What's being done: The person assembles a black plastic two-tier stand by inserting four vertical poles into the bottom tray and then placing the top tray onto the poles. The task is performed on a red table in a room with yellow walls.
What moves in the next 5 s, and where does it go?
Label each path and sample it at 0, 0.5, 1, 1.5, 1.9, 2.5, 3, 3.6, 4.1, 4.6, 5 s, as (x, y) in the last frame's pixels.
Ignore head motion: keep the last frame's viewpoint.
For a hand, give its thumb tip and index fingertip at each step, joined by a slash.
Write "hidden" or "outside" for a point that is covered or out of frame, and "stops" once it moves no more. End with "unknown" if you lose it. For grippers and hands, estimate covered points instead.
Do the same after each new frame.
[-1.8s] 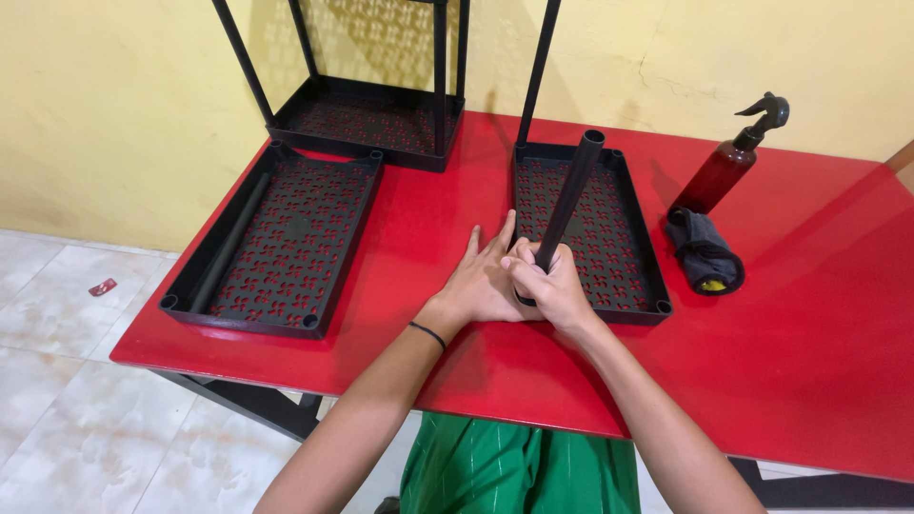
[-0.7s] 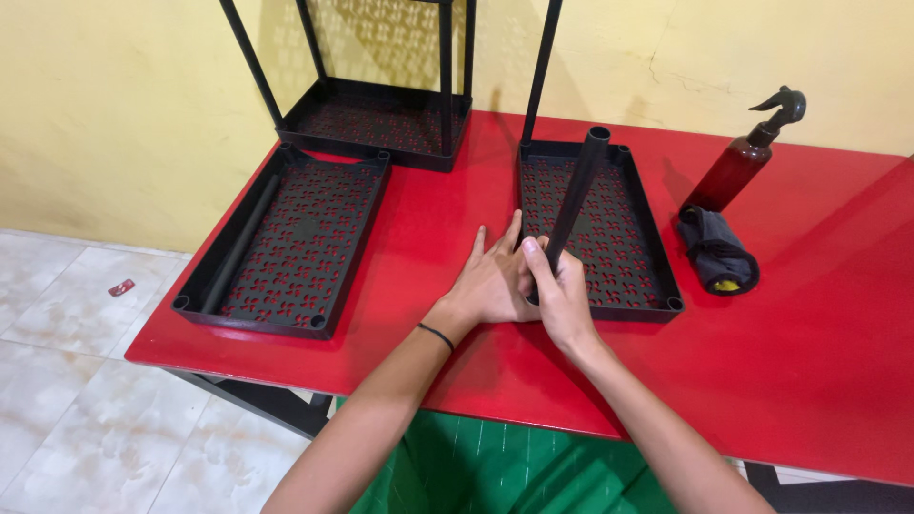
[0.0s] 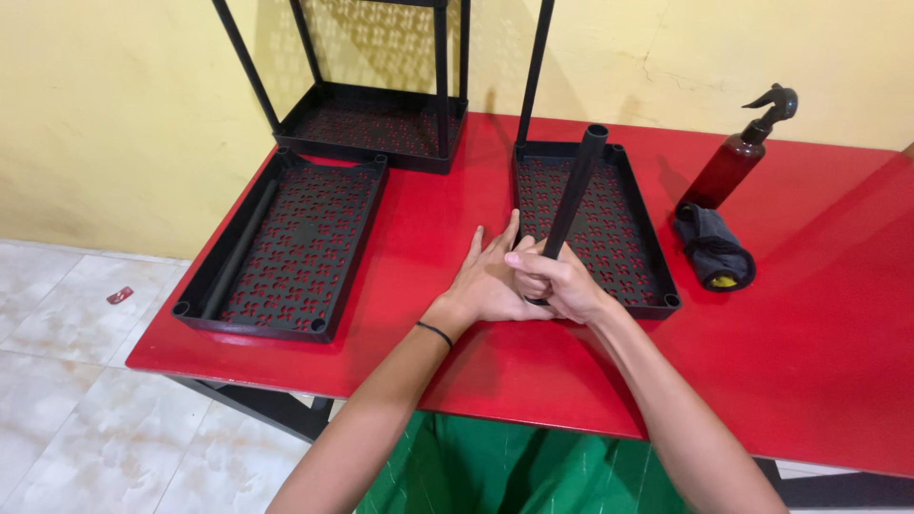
left hand: (549, 322)/(549, 238) (548, 316)/(536, 240) (548, 321)/(546, 242) (555, 321)/(541, 238) (547, 317)/(552, 250) (554, 321)/(540, 242) (547, 317)/(543, 247) (556, 327)/(550, 238) (554, 324)/(536, 245) stops
right hand: (512, 255)/(541, 275) (526, 238)/(543, 283) (518, 257)/(546, 278) (527, 245)/(532, 271) (516, 249)/(536, 279) (519, 249)/(532, 274) (519, 242)/(541, 280) (515, 262)/(549, 280) (517, 255)/(524, 272) (510, 264)/(524, 284) (514, 256)/(519, 280)

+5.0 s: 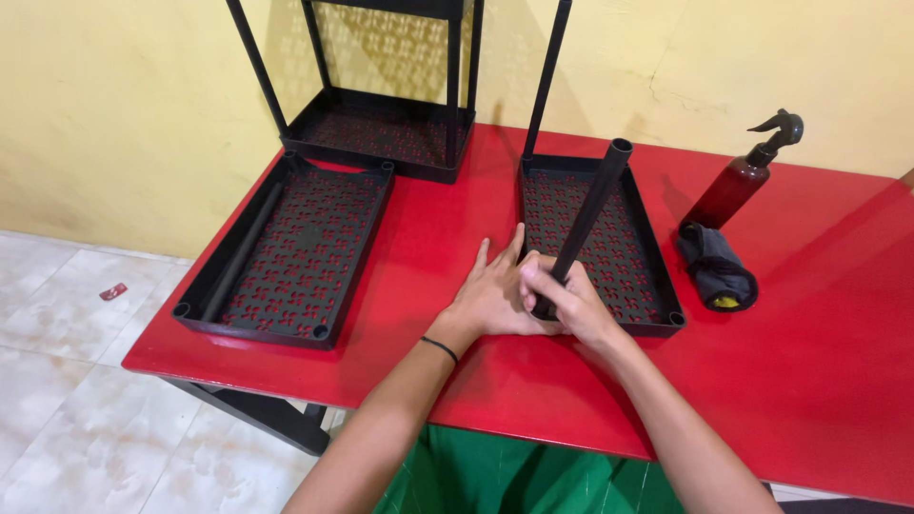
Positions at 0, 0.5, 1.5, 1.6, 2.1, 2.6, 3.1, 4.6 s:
left hand: (556, 335)/(542, 257) (552, 322)/(537, 247) (555, 334)/(555, 249) (558, 333)/(549, 245) (552, 331)/(556, 261) (551, 340)/(557, 260) (548, 325)/(544, 254) (549, 328)/(559, 263)
right hand: (526, 269)/(529, 293) (537, 257)/(540, 286) (532, 267)/(541, 285) (534, 263)/(535, 278) (527, 252)/(553, 291) (523, 271)/(550, 291) (526, 259)/(527, 285) (525, 271)/(557, 303)

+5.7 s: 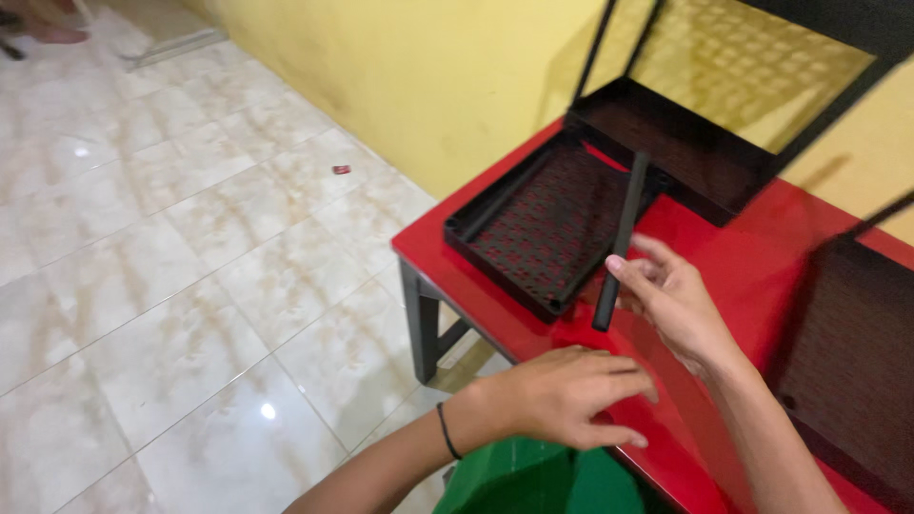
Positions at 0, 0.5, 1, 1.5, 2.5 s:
black plastic pole: (623, 240) (558, 226) (531, 213) stops
black perforated tray with upright pole: (861, 364) (861, 364) (861, 364) (861, 364) (807, 415)
left hand: (629, 442)/(638, 393) (541, 315)/(524, 269) (541, 321)/(499, 263) (630, 352)/(600, 288) (702, 385)/(666, 296)
right hand: (617, 261)/(625, 236) (530, 241)/(545, 228) (549, 255)/(549, 220) (700, 343)/(736, 296) outside/(840, 488)

